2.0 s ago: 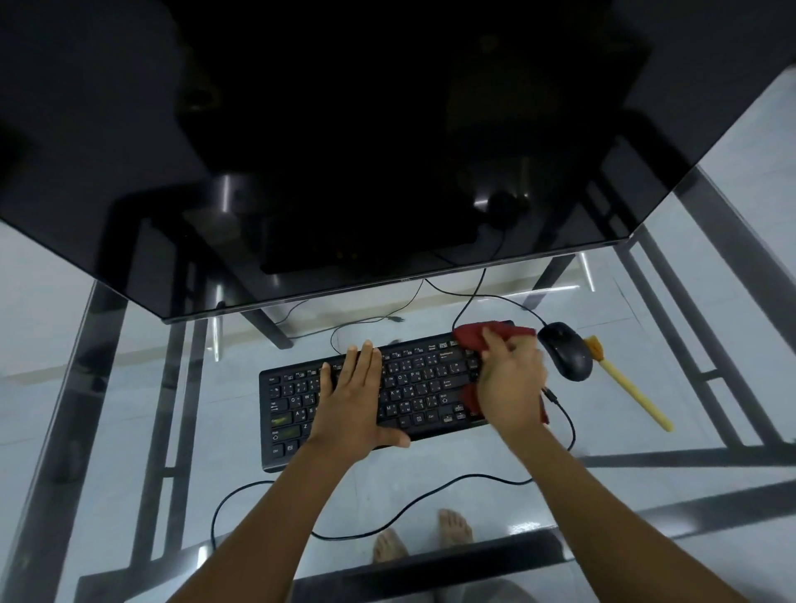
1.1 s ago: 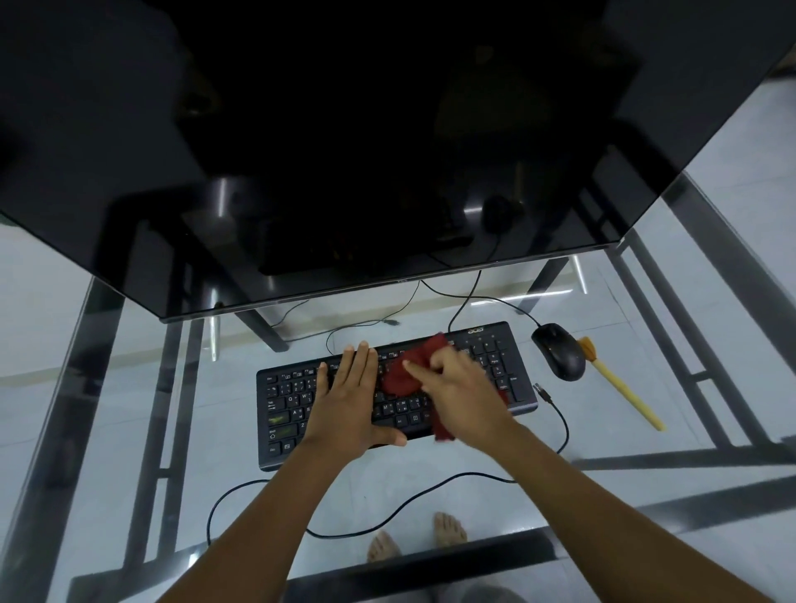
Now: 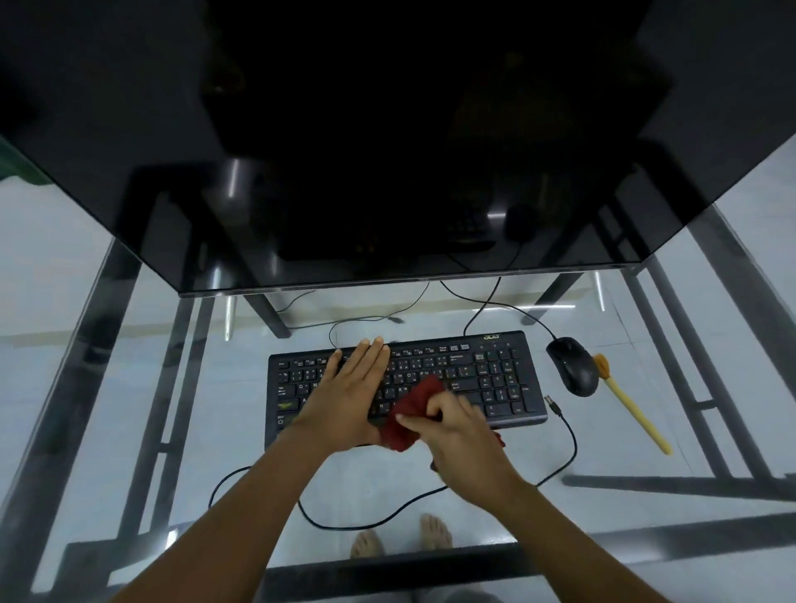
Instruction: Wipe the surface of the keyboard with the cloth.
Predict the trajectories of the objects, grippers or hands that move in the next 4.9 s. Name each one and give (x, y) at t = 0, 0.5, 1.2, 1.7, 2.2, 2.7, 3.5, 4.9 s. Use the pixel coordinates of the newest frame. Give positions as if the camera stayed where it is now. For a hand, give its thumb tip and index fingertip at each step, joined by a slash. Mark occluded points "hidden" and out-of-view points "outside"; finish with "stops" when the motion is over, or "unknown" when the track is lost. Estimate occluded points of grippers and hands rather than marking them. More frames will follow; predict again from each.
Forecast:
red cloth: (415, 408) (411, 383) (410, 381) (292, 414) (325, 377) (284, 404) (289, 372) (285, 399)
left hand: (400, 437)/(384, 340) (343, 447)/(315, 346) (305, 452)/(272, 347) (299, 454)/(269, 346) (298, 452)/(264, 347) (299, 451)/(262, 346) (297, 451)/(258, 347) (298, 454)/(265, 348)
right hand: (428, 444)/(400, 415) (416, 418)/(398, 386) (407, 408)/(399, 378) (301, 440)/(274, 417) (331, 404)/(316, 373) (293, 433)/(268, 419) (302, 387)/(281, 363) (305, 433)/(267, 406)

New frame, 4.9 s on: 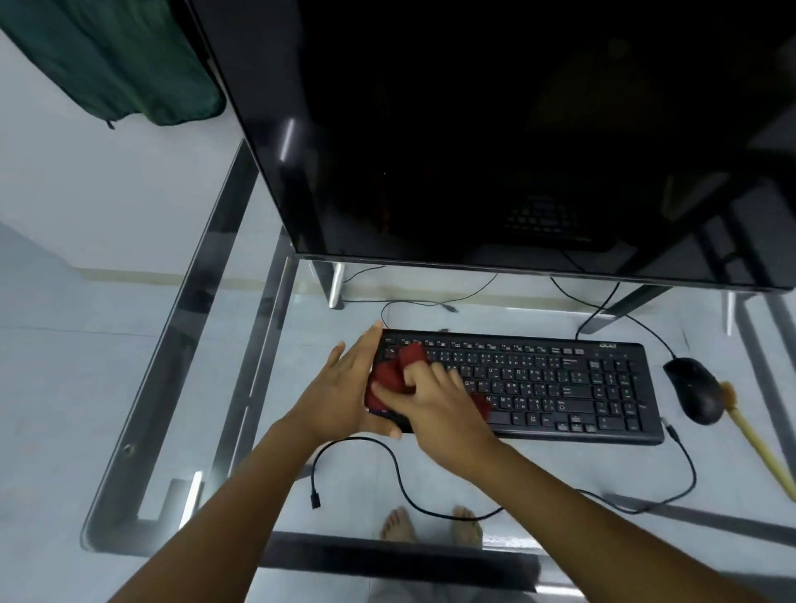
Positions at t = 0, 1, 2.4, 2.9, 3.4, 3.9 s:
red cloth: (394, 377) (442, 412) hidden (500, 359) (596, 351) (618, 350)
left hand: (409, 435)/(380, 322) (403, 442)/(382, 324) (413, 431)/(385, 325) (505, 408)/(478, 331) (543, 400)/(519, 340) (541, 399)/(510, 349)
right hand: (410, 414)/(378, 381) (471, 453)/(428, 432) unknown

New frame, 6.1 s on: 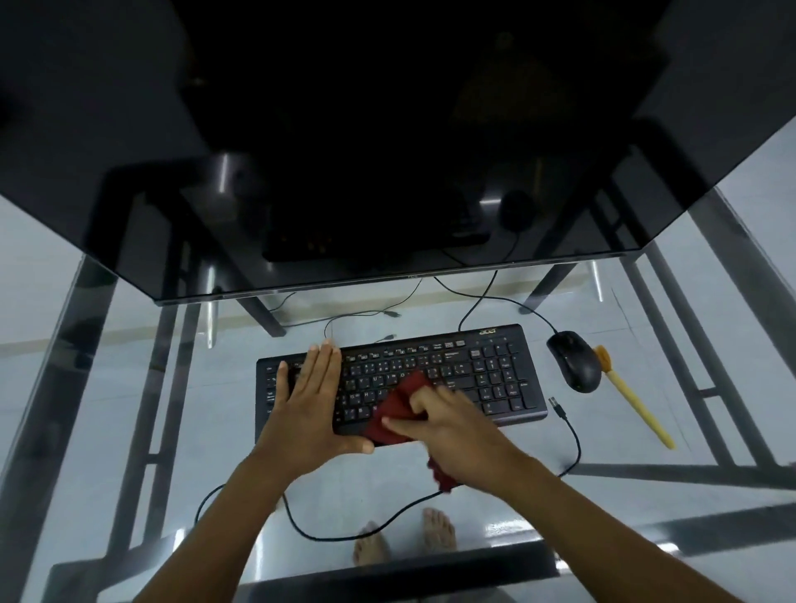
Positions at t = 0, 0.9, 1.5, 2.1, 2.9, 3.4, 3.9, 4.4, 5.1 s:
red cloth: (399, 409) (366, 367) (309, 383) (331, 346) (282, 419) (301, 421) (293, 374) (348, 362) (419, 347)
left hand: (379, 445)/(334, 343) (327, 453)/(276, 358) (305, 460)/(256, 356) (305, 458)/(256, 356) (286, 468)/(244, 356) (284, 469)/(247, 355) (303, 454)/(248, 353) (300, 456)/(244, 356) (356, 411)/(316, 333)
right hand: (408, 434)/(389, 428) (349, 397)/(348, 402) (293, 410)/(305, 406) (331, 368)/(313, 342) (309, 458)/(255, 449) (337, 457)/(279, 445) (282, 401)/(280, 390) unknown

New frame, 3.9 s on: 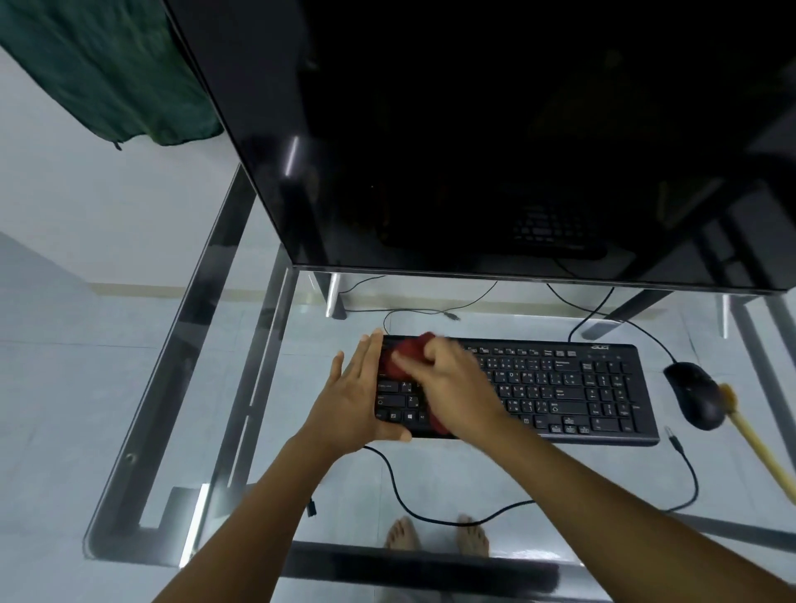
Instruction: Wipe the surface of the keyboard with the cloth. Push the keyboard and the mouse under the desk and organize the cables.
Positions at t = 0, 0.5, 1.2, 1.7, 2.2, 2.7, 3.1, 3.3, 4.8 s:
red cloth: (410, 356) (460, 354) (526, 352) (553, 374) (584, 375) (550, 419) (608, 410) (713, 398) outside
left hand: (417, 433)/(376, 327) (413, 435)/(371, 329) (476, 402)/(445, 319) (557, 429)/(536, 347) (564, 434)/(541, 347) (572, 437)/(553, 357) (616, 402)/(618, 398) (729, 387)/(736, 383) (702, 367)/(687, 330)

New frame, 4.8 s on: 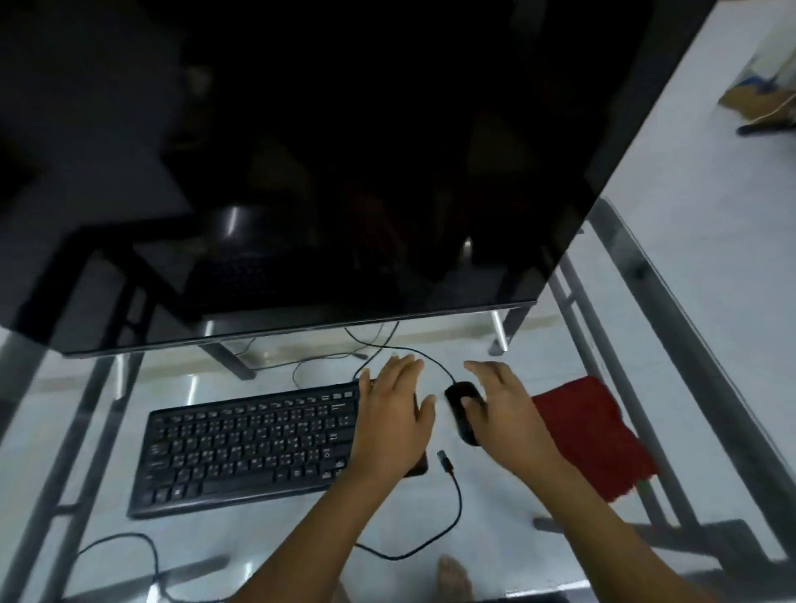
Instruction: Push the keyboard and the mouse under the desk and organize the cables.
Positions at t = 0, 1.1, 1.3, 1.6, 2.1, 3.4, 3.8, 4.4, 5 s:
black keyboard: (276, 448) (268, 431) (259, 407) (251, 380) (248, 366) stops
black mouse: (464, 409) (464, 409) (464, 409) (464, 409) (464, 409) (464, 409) (451, 374) (464, 335) (464, 343)
left hand: (430, 391)/(420, 356) (197, 486)/(135, 432) (191, 458)/(136, 408) (187, 422)/(137, 379) (186, 399)/(137, 364) (204, 403)/(153, 373) (334, 391)/(323, 358) (336, 384)/(319, 355) (228, 414)/(225, 397)
right hand: (468, 399)/(469, 365) (343, 469)/(385, 393) (333, 440)/(378, 370) (322, 409)/(366, 345) (319, 388)/(361, 331) (384, 379)/(416, 343) (453, 391)/(462, 364) (459, 344)/(478, 327) (340, 395)/(342, 369)

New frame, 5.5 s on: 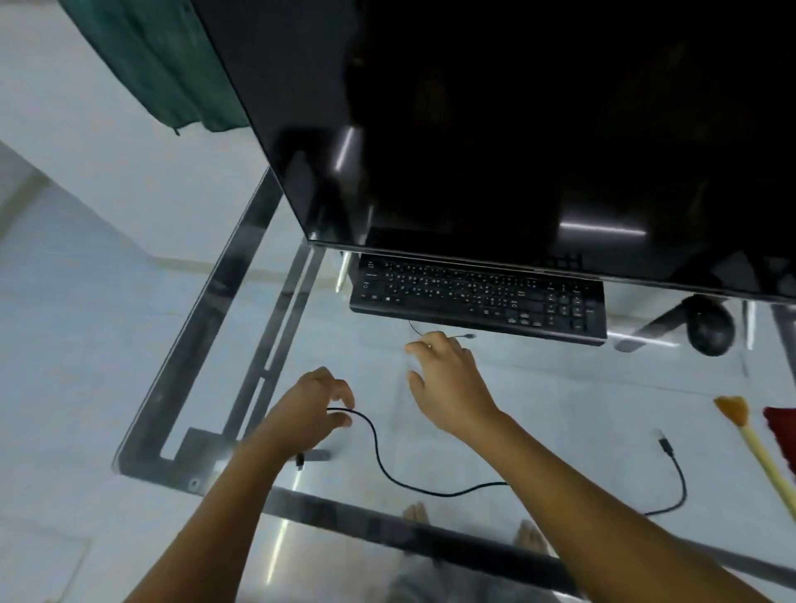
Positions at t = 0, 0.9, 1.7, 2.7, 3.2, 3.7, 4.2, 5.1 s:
black USB cable: (442, 495) (649, 407) outside outside (635, 78) (781, 196) (737, 212) (644, 250)
left hand: (353, 418)/(353, 406) (566, 170)/(569, 222) (736, 115)/(733, 195) outside (648, 94)/(632, 169) (750, 19)/outside (681, 70)/(719, 194) (635, 139)/(634, 231)
right hand: (410, 368)/(406, 343) (587, 225)/(562, 260) outside outside (710, 222)/(631, 242) (721, 103)/(652, 145) outside/(622, 195) (664, 248)/(633, 266)

